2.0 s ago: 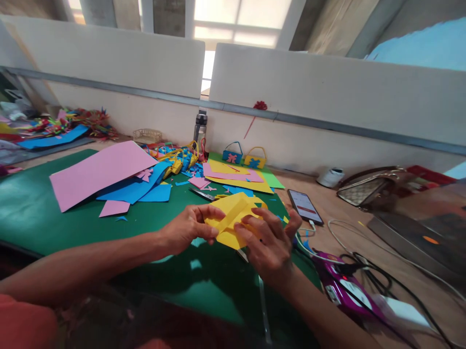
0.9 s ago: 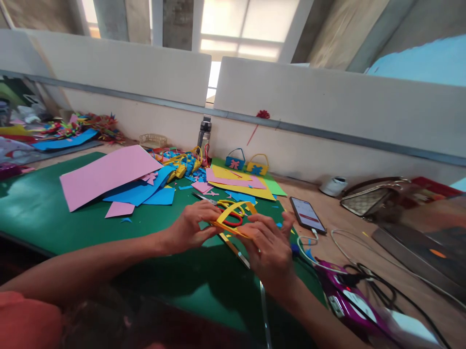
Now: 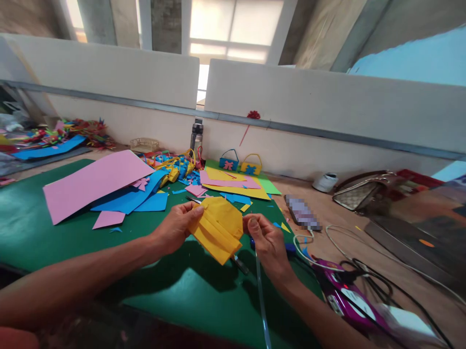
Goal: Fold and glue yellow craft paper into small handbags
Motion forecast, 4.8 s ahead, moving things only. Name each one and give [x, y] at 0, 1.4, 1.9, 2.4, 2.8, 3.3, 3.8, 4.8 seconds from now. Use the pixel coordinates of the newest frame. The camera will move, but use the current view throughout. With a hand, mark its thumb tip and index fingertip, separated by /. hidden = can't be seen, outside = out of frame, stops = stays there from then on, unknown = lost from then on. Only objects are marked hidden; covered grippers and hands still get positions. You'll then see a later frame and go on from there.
yellow craft paper handbag: [218, 229] [218, 255] [222, 251] [214, 251] [214, 251] [219, 254] [221, 259] [220, 274]
left hand: [208, 206]/[204, 212] [214, 225]/[213, 238] [209, 228]/[208, 227] [211, 231]/[210, 232] [211, 232]/[210, 235] [213, 233]/[209, 233] [212, 237]/[209, 240] [213, 248]/[208, 249]
right hand: [248, 216]/[243, 225] [231, 228]/[239, 242] [236, 225]/[240, 235] [223, 218]/[217, 224] [216, 221]/[217, 229] [229, 216]/[225, 220] [222, 226]/[218, 216] [221, 242]/[201, 217]

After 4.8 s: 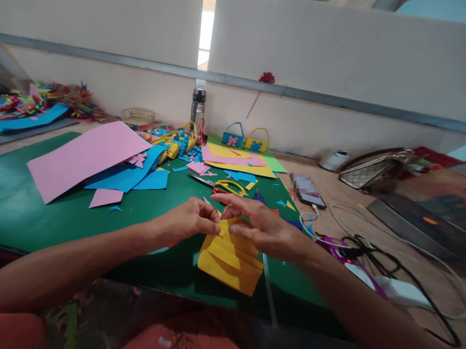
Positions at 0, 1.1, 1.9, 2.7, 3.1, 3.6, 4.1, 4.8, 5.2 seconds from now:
yellow craft paper handbag: [231, 256] [231, 254] [224, 255] [223, 253] [223, 243] [224, 248] [228, 244] [228, 248] [231, 256]
left hand: [223, 230]/[218, 230] [223, 227]/[221, 228] [223, 218]/[219, 226] [221, 218]/[217, 225] [220, 215]/[218, 220] [221, 216]/[220, 223] [223, 217]/[222, 223] [225, 219]/[218, 228] [225, 224]/[222, 232]
right hand: [231, 223]/[210, 197] [231, 211]/[221, 204] [219, 213]/[213, 194] [221, 212]/[212, 201] [232, 214]/[221, 198] [230, 214]/[225, 217] [252, 193]/[250, 206] [231, 223]/[223, 195] [230, 232]/[219, 201]

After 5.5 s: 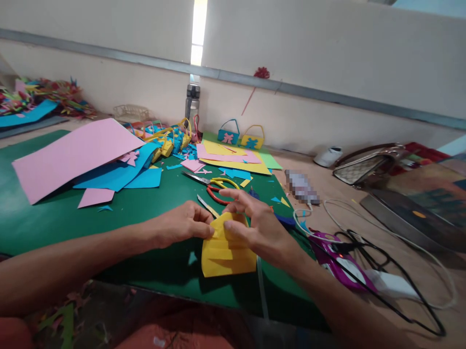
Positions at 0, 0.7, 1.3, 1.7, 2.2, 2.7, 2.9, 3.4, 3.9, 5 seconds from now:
yellow craft paper handbag: [228, 246] [227, 233] [224, 232] [224, 230] [230, 230] [233, 243] [231, 245] [234, 243] [234, 244] [229, 214]
left hand: [217, 232]/[211, 237] [222, 224]/[217, 234] [222, 226]/[213, 239] [218, 225]/[217, 235] [216, 224]/[217, 232] [220, 213]/[211, 230] [226, 231]/[214, 233] [220, 215]/[208, 230] [214, 206]/[212, 219] [219, 202]/[217, 216]
right hand: [229, 220]/[218, 192] [225, 221]/[217, 192] [214, 219]/[229, 234] [225, 219]/[227, 232] [259, 184]/[258, 188] [229, 214]/[220, 193] [227, 216]/[217, 194] [231, 213]/[220, 193] [231, 213]/[220, 193] [252, 202]/[252, 207]

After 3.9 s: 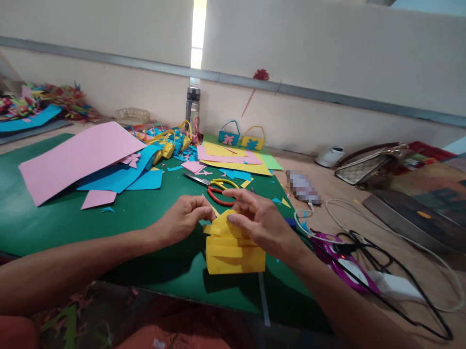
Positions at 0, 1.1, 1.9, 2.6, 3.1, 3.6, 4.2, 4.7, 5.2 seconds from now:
yellow craft paper handbag: [234, 244] [228, 214] [230, 224] [218, 242] [212, 239] stops
left hand: [214, 206]/[212, 220] [219, 203]/[217, 217] [219, 202]/[218, 222] [222, 240]/[222, 229] [219, 233]/[218, 228] [214, 230]/[215, 226] [214, 231]/[213, 227] [212, 232]/[213, 229] [215, 224]/[212, 228]
right hand: [230, 214]/[220, 194] [251, 202]/[251, 207] [246, 196]/[245, 185] [229, 213]/[222, 201] [228, 224]/[223, 203] [234, 203]/[224, 208] [224, 217]/[233, 229] [239, 195]/[238, 205] [227, 218]/[227, 227]

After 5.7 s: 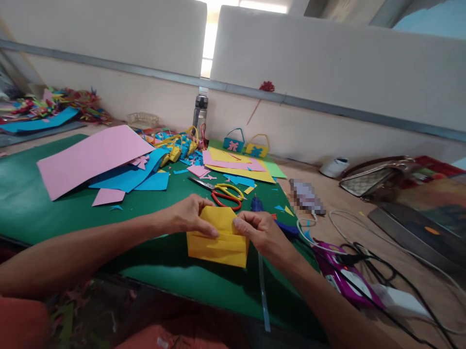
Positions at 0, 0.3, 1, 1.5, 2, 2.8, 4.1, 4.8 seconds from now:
yellow craft paper handbag: [218, 238] [215, 236] [210, 242] [235, 213] [224, 205] [227, 219] [220, 209] [213, 207]
left hand: [222, 231]/[220, 222] [221, 215]/[219, 224] [218, 206]/[207, 219] [225, 246]/[237, 201] [220, 215]/[233, 189] [215, 192]/[230, 204] [220, 216]/[216, 215] [222, 231]/[224, 235]
right hand: [231, 218]/[243, 233] [233, 218]/[240, 232] [231, 219]/[239, 235] [251, 200]/[249, 211] [264, 190]/[245, 206] [244, 213]/[234, 208] [231, 222]/[232, 227] [234, 227]/[224, 227]

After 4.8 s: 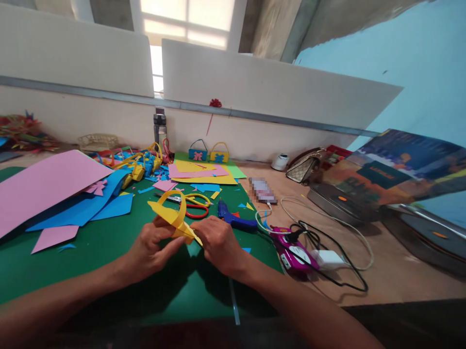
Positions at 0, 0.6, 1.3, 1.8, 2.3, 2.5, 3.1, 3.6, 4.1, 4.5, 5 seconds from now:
yellow craft paper handbag: [175, 218] [168, 215] [169, 215] [184, 206] [186, 217] [187, 220] [188, 233] [189, 236] [191, 244] [194, 254] [190, 253]
left hand: [185, 239]/[188, 242] [181, 237]/[193, 230] [186, 236]/[190, 235] [172, 216]/[167, 191] [177, 214]/[182, 208] [179, 214]/[184, 209] [184, 222]/[188, 221] [182, 221]/[182, 207] [181, 231]/[184, 236] [183, 238]/[185, 246] [179, 234]/[182, 239]
right hand: [197, 232]/[188, 234] [195, 225]/[192, 223] [183, 243]/[182, 212] [196, 230]/[193, 219] [202, 220]/[200, 218] [204, 217]/[201, 215] [202, 225]/[189, 218] [199, 221]/[190, 218] [196, 227]/[190, 225] [193, 229]/[192, 237] [203, 230]/[186, 232]

